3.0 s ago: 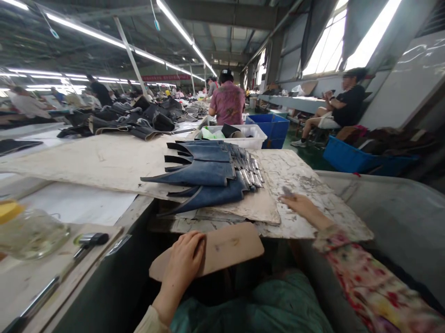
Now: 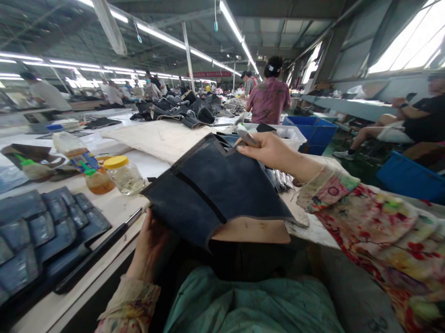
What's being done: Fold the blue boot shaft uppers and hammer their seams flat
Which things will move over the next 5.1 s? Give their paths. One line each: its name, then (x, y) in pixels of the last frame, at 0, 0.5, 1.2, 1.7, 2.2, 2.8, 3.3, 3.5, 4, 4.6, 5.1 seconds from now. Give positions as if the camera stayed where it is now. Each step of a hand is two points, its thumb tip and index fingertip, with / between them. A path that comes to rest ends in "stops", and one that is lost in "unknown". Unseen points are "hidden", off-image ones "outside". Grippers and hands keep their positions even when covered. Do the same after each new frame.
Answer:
blue boot shaft upper: (212, 192) (250, 237) (248, 245) (252, 252) (242, 243) (242, 240) (244, 237) (244, 236) (239, 234) (246, 248) (245, 249)
flat metal seam scraper: (248, 138) (282, 189) (295, 208) (290, 229) (290, 242) (291, 244) (293, 222) (286, 218) (271, 219) (253, 220) (252, 222)
left hand: (151, 209)/(162, 203) (199, 220)/(209, 220) (197, 209)/(197, 206) (234, 220)/(235, 210) (270, 228)/(276, 218) (272, 228)/(276, 223) (282, 229)/(285, 222) (278, 229)/(282, 222) (261, 228)/(267, 222) (240, 231)/(243, 219) (239, 236)/(242, 223)
right hand: (238, 149)/(237, 152) (285, 195)/(285, 200) (288, 211)/(285, 215) (287, 228)/(285, 232) (294, 245)/(284, 231) (294, 246)/(283, 230) (297, 227)/(294, 216) (292, 225)/(285, 216) (276, 226)/(269, 219) (257, 228)/(251, 221) (257, 228)/(251, 221)

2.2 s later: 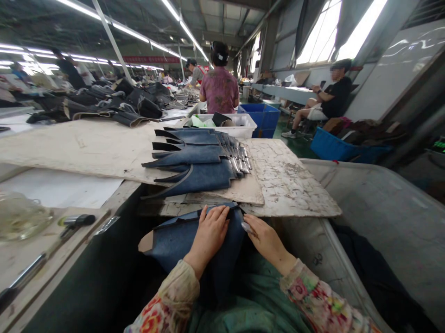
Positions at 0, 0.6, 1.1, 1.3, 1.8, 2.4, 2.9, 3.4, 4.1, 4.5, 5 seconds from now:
blue boot shaft upper: (198, 248) (198, 245) (199, 241) (199, 240) (195, 240) (204, 250) (203, 252) (204, 249) stops
flat metal seam scraper: (247, 228) (248, 229) (247, 207) (241, 206) (227, 211) (209, 218) (208, 220) (206, 220) (204, 220) (204, 217) (225, 211)
left hand: (226, 221)/(232, 209) (228, 220)/(233, 214) (238, 218)/(241, 210) (235, 219)/(238, 211) (219, 223)/(225, 215) (196, 234)/(198, 221) (197, 240)/(198, 226) (197, 228)/(202, 224) (197, 231)/(203, 224) (199, 231)/(203, 225) (196, 233)/(199, 224)
right hand: (250, 229)/(241, 219) (250, 230)/(240, 218) (250, 212)/(248, 201) (246, 211)/(240, 204) (232, 217)/(227, 211) (214, 226)/(208, 220) (214, 225)/(208, 219) (210, 222)/(204, 223) (208, 223)/(202, 221) (210, 221)/(203, 215) (231, 218)/(224, 211)

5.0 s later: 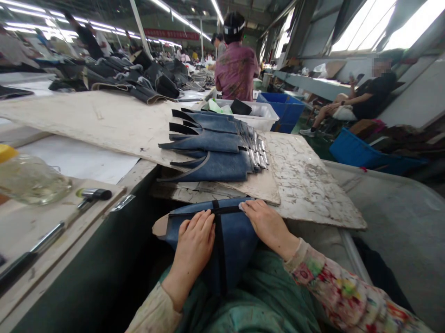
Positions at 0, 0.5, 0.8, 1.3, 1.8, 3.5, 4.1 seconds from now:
small hammer with black grip: (47, 239) (47, 239) (47, 239) (47, 239) (47, 239) (167, 231) (181, 235)
blue boot shaft upper: (219, 242) (216, 246) (211, 247) (205, 252) (205, 253) (218, 244) (219, 242)
flat metal seam scraper: (243, 206) (209, 214) (202, 214) (180, 217) (168, 219) (242, 220) (242, 220)
left hand: (212, 225)/(216, 216) (200, 226)/(204, 215) (192, 226)/(194, 215) (174, 231)/(175, 220) (168, 232)/(167, 221) (158, 273)/(160, 260) (169, 267)/(172, 250)
right hand: (249, 214)/(241, 206) (214, 218)/(207, 214) (206, 220)/(199, 217) (185, 224)/(179, 222) (174, 224)/(169, 223) (249, 230)/(239, 221) (249, 230)/(239, 221)

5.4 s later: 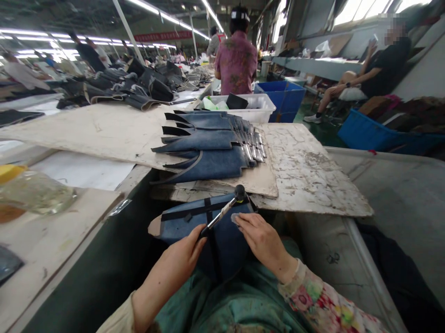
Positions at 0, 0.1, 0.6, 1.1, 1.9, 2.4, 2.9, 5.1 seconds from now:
small hammer with black grip: (216, 220) (201, 226) (133, 258) (57, 237) stops
blue boot shaft upper: (212, 237) (211, 240) (210, 240) (211, 239) (61, 228) hidden hidden hidden
blue boot shaft upper: (207, 140) (207, 140) (207, 140) (207, 140) (207, 140) (207, 140) (207, 140) (95, 172)
flat metal seam scraper: (236, 219) (236, 221) (236, 220) (253, 205) (124, 126) hidden hidden outside
left hand: (203, 240)/(205, 227) (186, 250)/(189, 235) (106, 293)/(113, 272) (58, 260)/(59, 249) unknown
right hand: (243, 229)/(233, 219) (243, 229)/(233, 219) (243, 230)/(234, 220) (251, 207)/(248, 198) (130, 149)/(113, 131) unknown

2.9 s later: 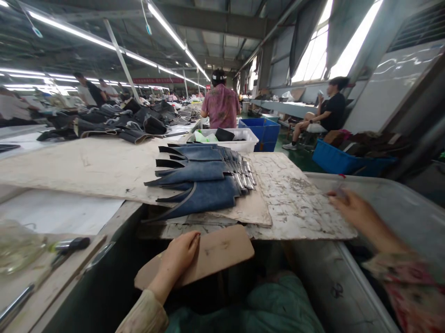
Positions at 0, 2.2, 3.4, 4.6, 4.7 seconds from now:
blue boot shaft upper: (198, 172) (89, 217) (210, 282) stops
flat metal seam scraper: hidden (127, 103) (248, 226) (247, 256) (247, 256)
left hand: (198, 237)/(201, 236) outside (133, 269)/(134, 258) (217, 252)/(226, 237) (216, 254)/(225, 239)

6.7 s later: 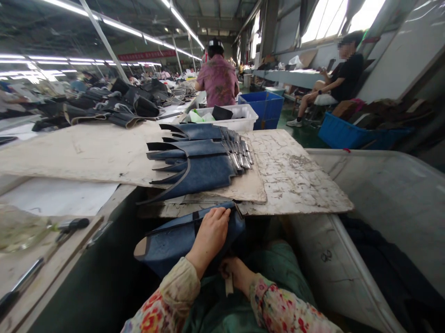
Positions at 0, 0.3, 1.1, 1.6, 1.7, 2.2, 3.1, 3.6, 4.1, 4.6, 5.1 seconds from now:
blue boot shaft upper: (189, 240) (189, 241) (191, 248) (189, 248) (190, 251) (198, 255) (197, 257) (197, 253) (198, 255) (198, 256) (192, 260)
flat metal seam scraper: (229, 282) (242, 300) (234, 208) (216, 217) (208, 219) (203, 222) (199, 223) (197, 223) (208, 217) (203, 222) (184, 226)
left hand: (227, 221)/(232, 211) (236, 220)/(237, 210) (223, 224)/(227, 213) (208, 229)/(213, 219) (201, 231)/(206, 221) (192, 244)/(192, 227) (190, 231)/(194, 226) (192, 237)/(197, 228) (194, 235)/(197, 227) (187, 237)/(190, 226) (178, 241)/(182, 229)
right hand: (215, 252)/(214, 257) (223, 279)/(224, 279) (239, 217)/(232, 210) (220, 225)/(214, 218) (213, 227)/(207, 221) (207, 229)/(201, 224) (202, 226)/(197, 224) (201, 227)/(196, 225) (215, 222)/(207, 217) (211, 225)/(203, 222) (189, 231)/(183, 230)

